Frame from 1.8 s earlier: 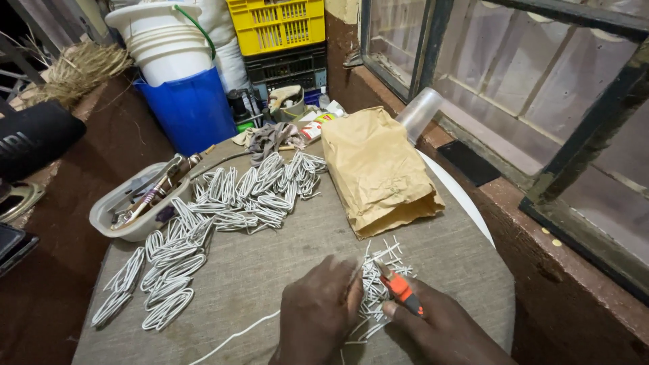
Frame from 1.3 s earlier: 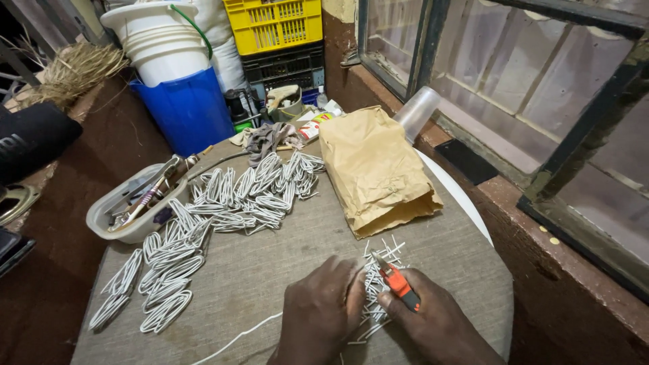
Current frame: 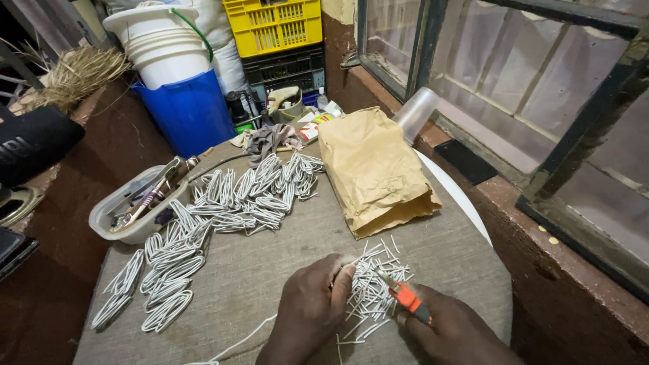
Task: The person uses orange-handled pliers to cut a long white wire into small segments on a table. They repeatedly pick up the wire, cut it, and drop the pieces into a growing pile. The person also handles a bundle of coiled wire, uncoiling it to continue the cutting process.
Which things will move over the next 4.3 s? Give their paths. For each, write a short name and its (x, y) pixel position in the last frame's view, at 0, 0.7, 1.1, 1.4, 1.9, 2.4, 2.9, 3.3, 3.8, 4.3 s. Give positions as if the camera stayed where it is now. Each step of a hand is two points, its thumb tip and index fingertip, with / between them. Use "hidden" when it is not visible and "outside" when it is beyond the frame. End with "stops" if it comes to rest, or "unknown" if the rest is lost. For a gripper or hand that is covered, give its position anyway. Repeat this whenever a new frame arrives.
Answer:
orange-handled cutting pliers: (406, 296) (389, 289) (397, 281) (399, 295) (400, 300) (390, 289) (388, 290) (385, 289) (381, 293) (386, 289)
long white wire: (256, 331) (261, 336) (253, 334) (257, 308) (254, 330) (253, 337) (252, 336) (244, 320) (253, 326) (252, 333)
left hand: (351, 271)/(355, 268) (362, 277)/(358, 281) (356, 277)/(362, 275) (359, 275)/(348, 289) (352, 277)/(349, 272) (357, 285)/(353, 285) (358, 284)/(355, 284) (357, 280)/(359, 271) (343, 278)/(362, 264) (332, 267)/(338, 267)
right hand: (397, 315)/(392, 289) (376, 303)/(383, 289) (377, 291)/(378, 300) (391, 317)/(384, 331) (387, 319)/(381, 299) (378, 306)/(377, 288) (369, 303)/(373, 305) (365, 299)/(358, 307) (386, 343)/(383, 330) (386, 308)/(385, 315)

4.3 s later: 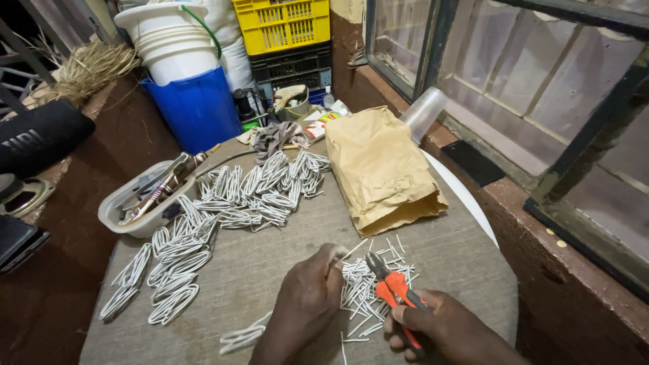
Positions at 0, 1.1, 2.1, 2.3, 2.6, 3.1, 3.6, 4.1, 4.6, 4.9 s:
long white wire: (259, 328) (254, 348) (263, 324) (259, 334) (359, 256) (265, 340) (265, 342) (266, 328) (351, 255) (355, 258)
left hand: (338, 265)/(344, 265) (356, 275)/(346, 289) (367, 281)/(370, 270) (360, 281)/(366, 270) (353, 275)/(355, 255) (353, 273)/(347, 269) (359, 279)/(352, 273) (359, 274)/(353, 279) (343, 267)/(361, 260) (351, 271)/(362, 273)
right hand: (392, 307)/(391, 313) (371, 307)/(366, 288) (371, 307)/(386, 335) (386, 299)/(386, 299) (389, 306)/(402, 307) (377, 315)/(371, 272) (370, 311)/(360, 281) (377, 295)/(369, 276) (375, 308)/(386, 317) (390, 319)/(380, 290)

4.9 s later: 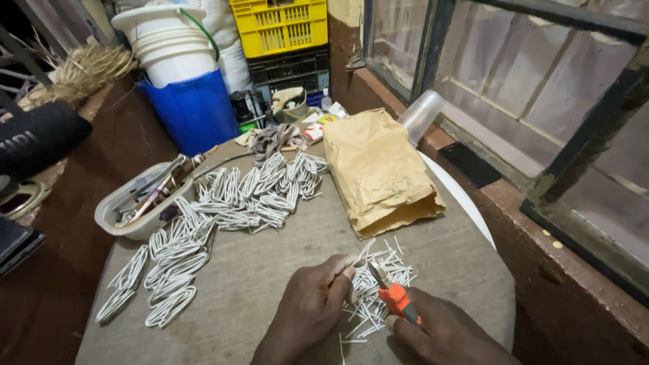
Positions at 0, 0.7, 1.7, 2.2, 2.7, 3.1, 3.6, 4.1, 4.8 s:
orange-handled cutting pliers: (393, 297) (379, 292) (391, 289) (398, 295) (383, 293) (390, 293) (391, 292) (377, 302) (386, 304)
long white wire: (355, 260) (354, 269) (360, 273) (352, 270) (356, 278) (342, 282) (342, 283) (335, 260) (332, 264)
left hand: (351, 272)/(362, 275) (361, 278)/(351, 279) (365, 282)/(371, 294) (353, 278)/(341, 291) (358, 291)/(353, 293) (365, 288)/(360, 265) (364, 284)/(345, 292) (334, 273)/(353, 251) (338, 268)/(348, 269)
right hand: (390, 321)/(380, 292) (378, 313)/(373, 274) (379, 310)/(385, 323) (394, 316)/(386, 297) (379, 310)/(371, 288) (379, 308)/(374, 286) (373, 300)/(369, 309) (367, 347)/(358, 334) (402, 341)/(370, 321)

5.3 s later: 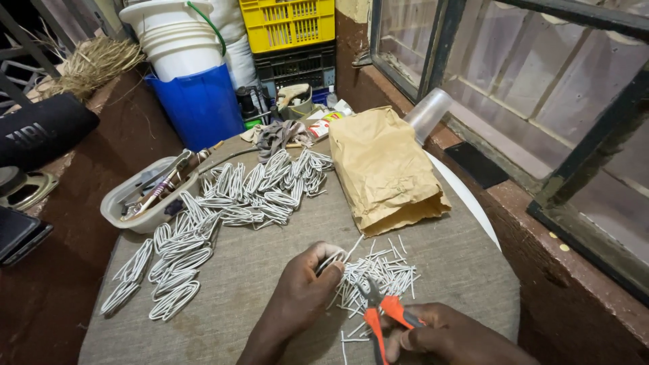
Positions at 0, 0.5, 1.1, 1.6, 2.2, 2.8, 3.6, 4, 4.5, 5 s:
orange-handled cutting pliers: (382, 311) (381, 320) (369, 340) (374, 339) stops
long white wire: (333, 260) (342, 267) (339, 264) (362, 274) (328, 300) (402, 297) (397, 268) (402, 257) stops
left hand: (341, 263)/(350, 266) (337, 258)/(347, 278) (352, 269)/(351, 278) (372, 284)/(357, 322) (320, 235)/(337, 257) (401, 339)/(375, 322) (382, 280)/(364, 273) (378, 276)/(371, 277) (383, 275)/(364, 280) (384, 276)/(363, 284)
right hand: (400, 346)/(395, 353) (395, 336)/(383, 326) (384, 351)/(387, 338) (368, 267)/(376, 288) (387, 278)/(378, 289) (420, 248)/(402, 255) (449, 247)/(435, 246) (417, 255)/(414, 233) (408, 259)/(410, 247) (408, 254)/(411, 246)

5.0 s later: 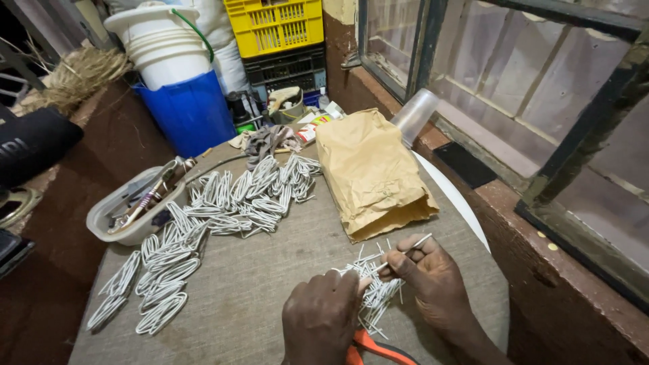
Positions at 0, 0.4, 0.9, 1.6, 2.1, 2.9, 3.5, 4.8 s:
orange-handled cutting pliers: (361, 344) (361, 344) (361, 344) (373, 333) (396, 298) (372, 295) (369, 303) (380, 291)
long white wire: (385, 265) (376, 268) (386, 256) (327, 253) (338, 256) (343, 263) stops
left hand: (367, 282)/(347, 291) (363, 279)/(347, 286) (360, 279)/(349, 281) (322, 273)/(343, 264) (332, 267)/(333, 256) (338, 272)/(335, 261) (345, 275)/(354, 277) (344, 271)/(342, 284)
right hand: (393, 258)/(397, 249) (380, 263)/(392, 251) (378, 262)/(381, 249) (391, 349)/(393, 352) (395, 308)/(397, 329) (375, 314)/(367, 316) (370, 318)/(360, 309) (391, 324)/(378, 317)

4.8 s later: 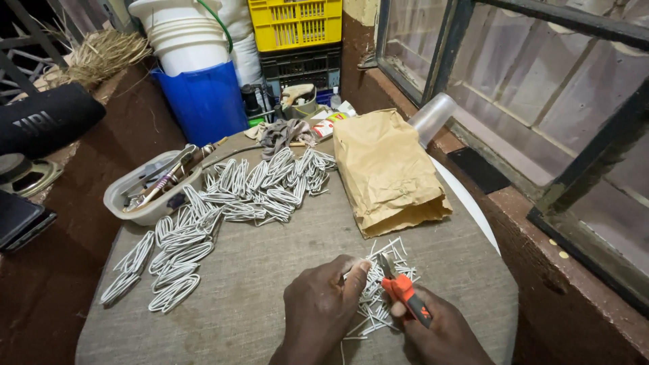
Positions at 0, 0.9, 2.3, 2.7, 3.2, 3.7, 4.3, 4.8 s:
orange-handled cutting pliers: (399, 287) (402, 282) (395, 283) (388, 279) (390, 291) (402, 290) (396, 314) (375, 334)
long white wire: (365, 261) (363, 268) (354, 265) (356, 267) (364, 275) (362, 265) (341, 259) (339, 267)
left hand: (364, 265)/(359, 278) (362, 277)/(360, 281) (353, 273)/(346, 287) (356, 274)/(353, 287) (366, 280)/(353, 298) (348, 286)/(380, 262) (348, 262)/(352, 268) (357, 270)/(344, 266)
right hand: (404, 321)/(391, 314) (393, 303)/(387, 278) (388, 305)/(385, 274) (378, 298)/(379, 272) (375, 304)/(383, 331) (392, 312)/(375, 299) (397, 345)/(384, 348) (388, 351)/(377, 340)

